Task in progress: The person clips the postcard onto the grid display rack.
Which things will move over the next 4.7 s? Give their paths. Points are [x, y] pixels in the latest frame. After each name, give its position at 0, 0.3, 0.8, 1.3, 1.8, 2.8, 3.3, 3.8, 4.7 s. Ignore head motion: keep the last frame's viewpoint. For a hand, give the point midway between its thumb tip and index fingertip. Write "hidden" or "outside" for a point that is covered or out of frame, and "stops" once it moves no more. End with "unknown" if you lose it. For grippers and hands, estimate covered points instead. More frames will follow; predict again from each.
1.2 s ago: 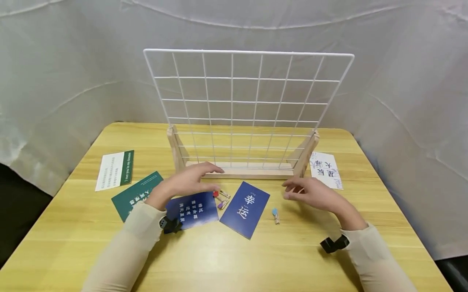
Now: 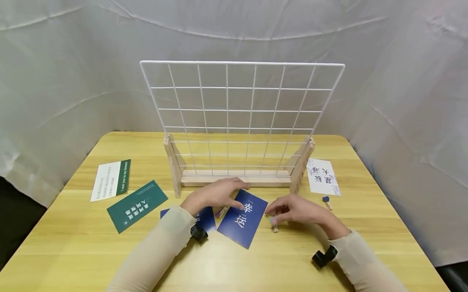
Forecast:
blue postcard with two large characters: [243, 218] [243, 219] [242, 221] [241, 224] [240, 224] [239, 220] [240, 217] [242, 212] [240, 197]
light blue heart clothespin: [274, 225] [274, 224] [274, 224] [275, 227] [275, 225] [276, 224] [275, 214] [274, 206] [273, 188]
left hand: [249, 197] [249, 200] [247, 204] [244, 208] [244, 208] [244, 203] [243, 196] [243, 189] [236, 175]
right hand: [270, 218] [269, 220] [271, 223] [272, 225] [273, 223] [276, 220] [275, 212] [273, 203] [273, 185]

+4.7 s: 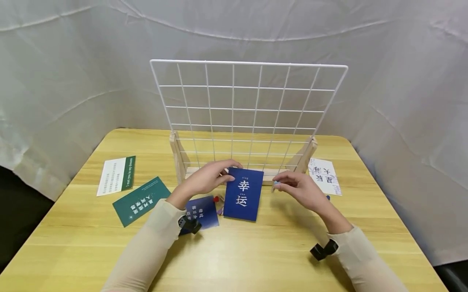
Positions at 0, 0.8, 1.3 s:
blue postcard with two large characters: [244, 194] [234, 182] [226, 172]
light blue heart clothespin: [275, 187] [263, 166] [253, 152]
left hand: [239, 173] [225, 164] [216, 154]
right hand: [275, 183] [262, 164] [253, 150]

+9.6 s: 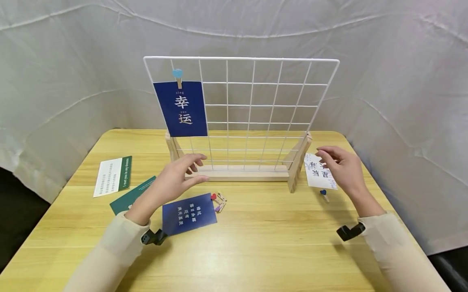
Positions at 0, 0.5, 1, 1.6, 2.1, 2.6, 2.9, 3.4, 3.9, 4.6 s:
left hand: [209, 168] [217, 186] [220, 196] [222, 203] [224, 211] [223, 211] [222, 210] [222, 209] stops
right hand: [319, 151] [327, 157] [331, 163] [327, 168] [326, 172] [331, 175] [330, 179] [331, 180] [326, 169] [326, 171]

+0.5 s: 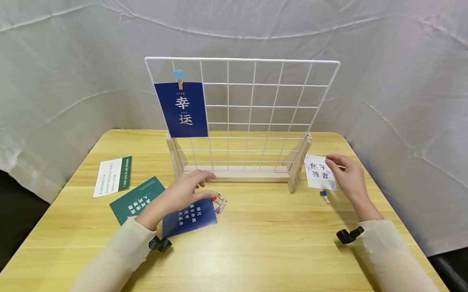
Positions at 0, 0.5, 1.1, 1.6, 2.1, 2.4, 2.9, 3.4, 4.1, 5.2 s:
white and lavender postcard: [320, 172] [320, 172] [320, 172] [320, 172] [323, 173] [322, 174] [324, 175] [325, 175] [324, 176] [328, 177]
left hand: [218, 187] [220, 197] [222, 204] [224, 211] [223, 211] [222, 210] stops
right hand: [328, 158] [332, 164] [327, 169] [326, 173] [331, 176] [330, 180] [331, 180] [326, 170] [326, 172] [333, 168]

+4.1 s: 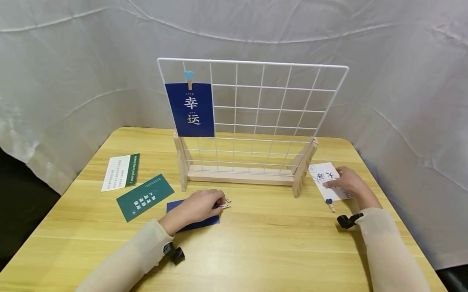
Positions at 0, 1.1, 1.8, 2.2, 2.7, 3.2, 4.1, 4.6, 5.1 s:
white and lavender postcard: [329, 181] [333, 182] [334, 178] [335, 177] [336, 174] [338, 163] [332, 159] [340, 152] [363, 150]
purple heart clothespin: [224, 205] [223, 206] [223, 207] [224, 206] [226, 201] [225, 205] [224, 200] [222, 198] [221, 195]
left hand: [225, 207] [224, 207] [223, 207] [224, 206] [227, 201] [227, 204] [227, 200] [225, 198] [223, 193]
right hand: [332, 177] [339, 174] [338, 171] [339, 170] [344, 165] [351, 156] [342, 159] [358, 155] [384, 144]

